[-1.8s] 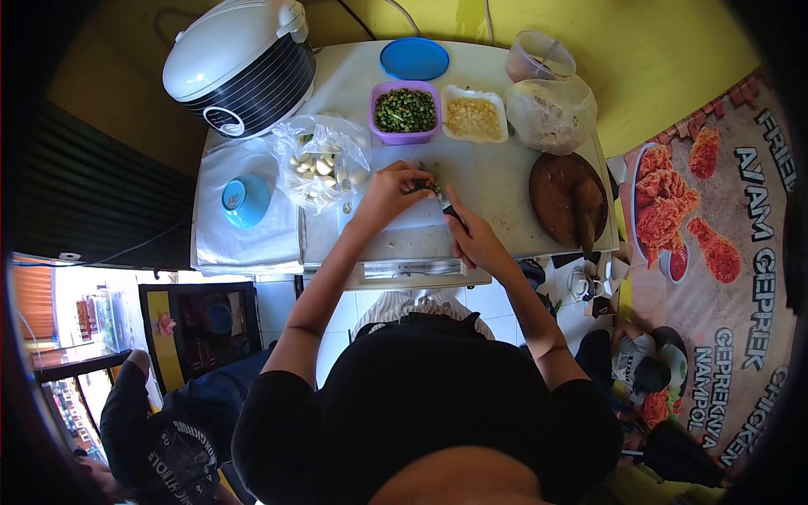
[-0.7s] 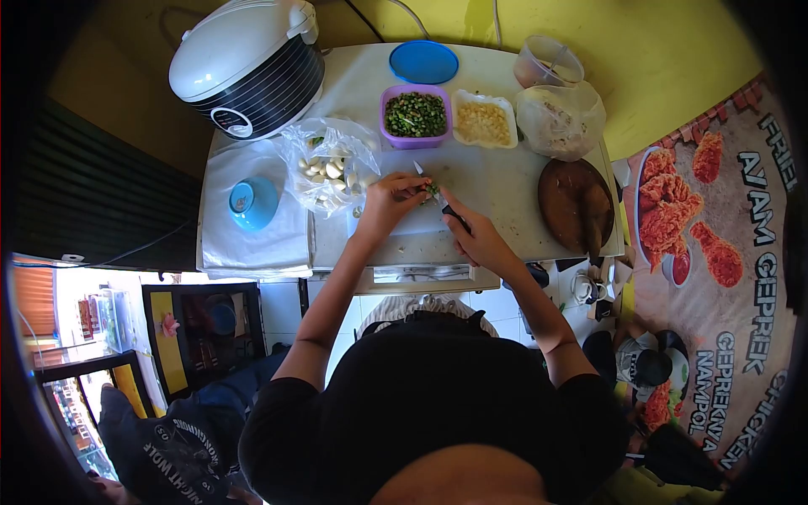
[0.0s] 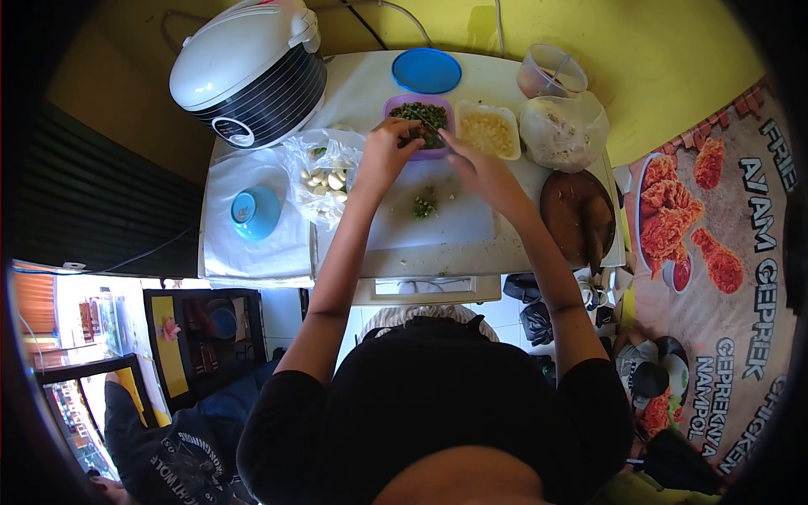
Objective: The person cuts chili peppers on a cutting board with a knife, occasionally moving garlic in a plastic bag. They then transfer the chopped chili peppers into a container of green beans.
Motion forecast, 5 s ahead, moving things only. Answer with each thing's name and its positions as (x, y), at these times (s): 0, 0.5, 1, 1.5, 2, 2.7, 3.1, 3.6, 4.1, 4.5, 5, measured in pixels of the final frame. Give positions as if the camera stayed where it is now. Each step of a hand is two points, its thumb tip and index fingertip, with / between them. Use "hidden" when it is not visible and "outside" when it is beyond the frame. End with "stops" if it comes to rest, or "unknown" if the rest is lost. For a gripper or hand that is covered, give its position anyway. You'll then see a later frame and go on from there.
black-handled knife: (442, 143) (467, 143) (481, 192) (456, 205) (467, 219) (445, 225) (445, 187) (444, 133) (460, 129) (467, 170) (446, 184)
portion of chopped chili: (424, 203) (424, 203) (424, 203) (424, 203) (424, 203) (431, 205) (430, 204) (430, 118) hidden hidden hidden
left hand: (420, 140)/(420, 122) (415, 129)/(414, 123) (410, 138)/(406, 120) (397, 220)/(397, 200) (419, 222)/(412, 189) (429, 217)/(427, 200) (428, 214)/(426, 198) (421, 129)/(416, 115) (418, 125)/(412, 117) (404, 123)/(404, 114) (409, 144)/(400, 136)
right hand: (449, 159)/(442, 126) (469, 158)/(461, 127) (493, 207)/(485, 192) (468, 220)/(460, 201) (470, 237)/(467, 214) (448, 241)/(445, 220) unknown

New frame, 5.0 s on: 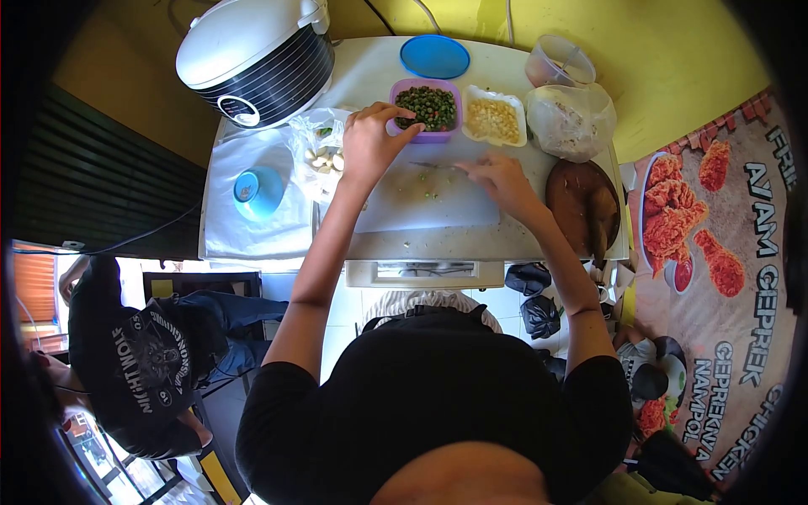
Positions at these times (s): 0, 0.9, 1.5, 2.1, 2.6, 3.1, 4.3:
black-handled knife: (452, 168) (465, 212) (447, 213) (460, 110) (476, 120) (375, 148) (371, 106)
clear plastic bag of garlic: (319, 154) (319, 154) (319, 154) (319, 154) (319, 154) (319, 154) (342, 152)
left hand: (416, 126)/(408, 118) (424, 205)/(423, 183) (430, 201)/(430, 189) (431, 106)/(436, 93) (425, 117)/(422, 103) (300, 172)/(290, 156) (331, 134)/(322, 131)
right hand: (476, 179)/(462, 167) (471, 233)/(468, 210) (452, 232)/(449, 212) (468, 132)/(466, 110) (480, 139)/(479, 117) (414, 151)/(387, 136) (393, 97)/(374, 103)

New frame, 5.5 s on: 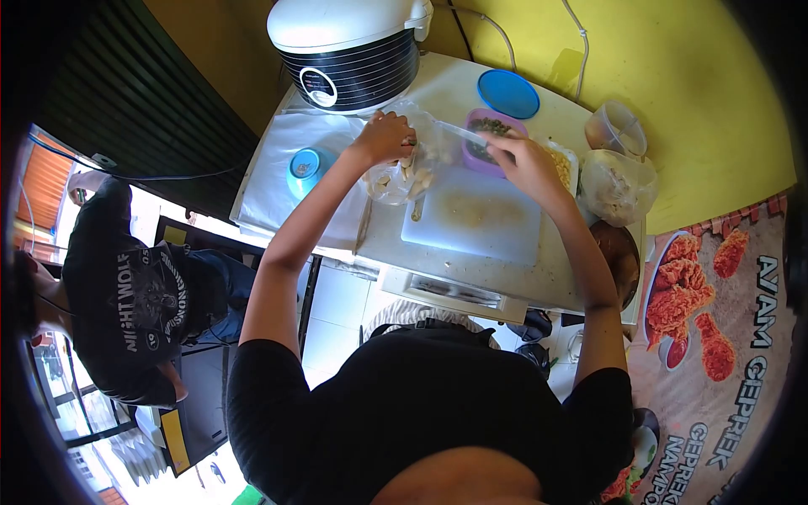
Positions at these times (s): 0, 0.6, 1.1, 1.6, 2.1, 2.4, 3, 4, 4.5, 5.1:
black-handled knife: (480, 139) (495, 182) (498, 208) (498, 215) (497, 217) (497, 218) (494, 220) (494, 236) stops
small green chili pepper: hidden hidden hidden hidden hidden (389, 145) (465, 211) (482, 219) stops
left hand: (406, 153)/(408, 143) (382, 153)/(387, 144) (377, 149)/(372, 145) (382, 151)/(379, 143) (382, 145)/(379, 140) (382, 149)/(378, 143) (462, 215)/(461, 205) (475, 223)/(468, 222) stops
right hand: (493, 150)/(482, 134) (509, 195)/(499, 175) (510, 223)/(503, 196) (509, 230)/(503, 207) (506, 231)/(505, 237) (505, 232)/(501, 230) (502, 237)/(499, 232) (497, 267)/(499, 233) stops

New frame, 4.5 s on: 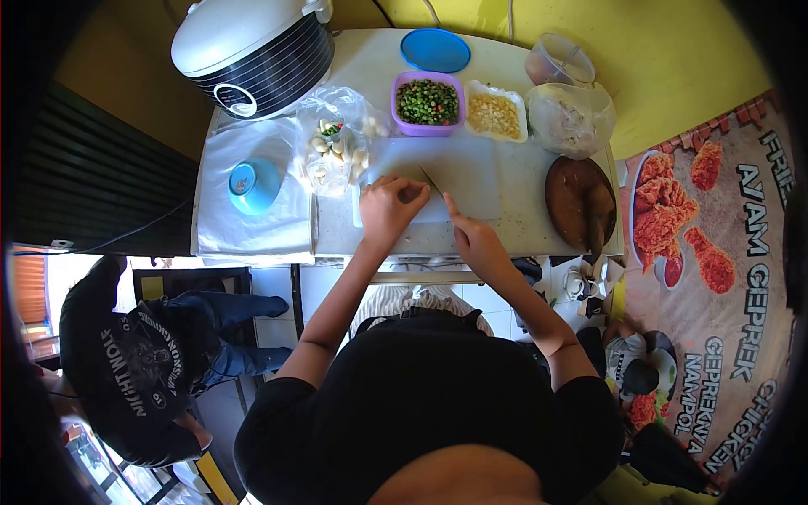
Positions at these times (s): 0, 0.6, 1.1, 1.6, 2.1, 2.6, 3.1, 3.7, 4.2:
black-handled knife: (443, 197) (445, 197) (438, 187) (436, 184) (434, 185) (439, 174) (415, 164) (410, 166) (452, 178)
small green chili pepper: (432, 187) (430, 184) (423, 176) (419, 172) (415, 167) hidden hidden hidden hidden
small green chili pepper: hidden hidden hidden hidden hidden hidden (324, 112) (321, 112) (421, 170)
left hand: (425, 191)/(418, 192) (423, 190)/(419, 186) (416, 180)/(411, 178) (414, 176)/(410, 174) (411, 170)/(406, 168) (400, 161)/(404, 152) (308, 112)/(308, 104) (317, 118)/(315, 111) (417, 179)/(415, 172)
right hand: (454, 229)/(447, 193) (459, 230)/(451, 193) (452, 217)/(443, 184) (450, 214)/(439, 180) (447, 217)/(436, 182) (447, 198)/(441, 167) (429, 189)/(420, 159) (425, 197)/(415, 165) (461, 201)/(457, 171)

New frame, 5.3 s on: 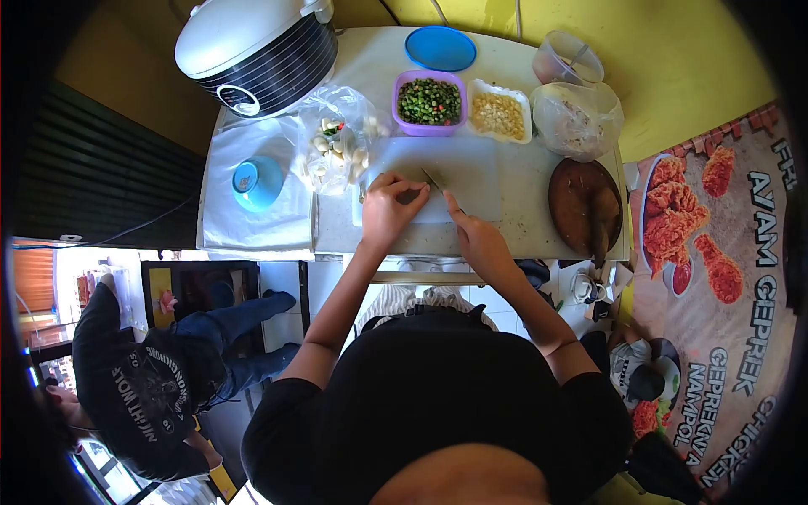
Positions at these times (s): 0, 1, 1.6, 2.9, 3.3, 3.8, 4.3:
black-handled knife: (443, 193) (447, 199) (438, 189) (444, 201) (469, 210) (470, 197) (433, 205)
left hand: (425, 190)/(420, 186) (420, 188)/(415, 181) (420, 188)/(417, 183) (417, 182)/(413, 175) (424, 186)/(427, 176) (309, 126)/(307, 117) (336, 121)/(339, 114)
right hand: (457, 227)/(447, 191) (463, 229)/(452, 194) (452, 219)/(442, 187) (458, 232)/(446, 198) (474, 229)/(470, 196) (475, 222)/(471, 187) (446, 226)/(435, 194)

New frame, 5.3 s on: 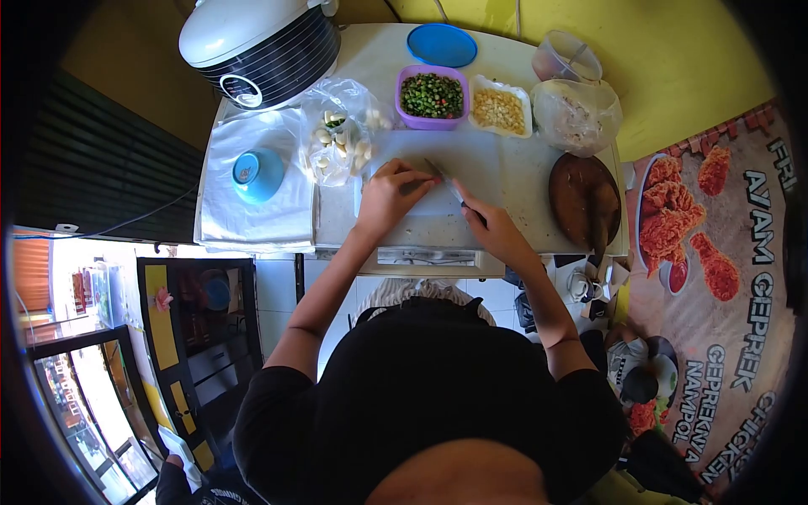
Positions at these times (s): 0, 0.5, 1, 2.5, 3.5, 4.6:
black-handled knife: (454, 192) (453, 193) (448, 186) (438, 188) (451, 192) (448, 195)
right hand: (465, 214)/(456, 182) (466, 222)/(457, 187) (464, 217)/(452, 186) (452, 221)/(444, 185) (464, 227)/(455, 191) (462, 232)/(454, 194)

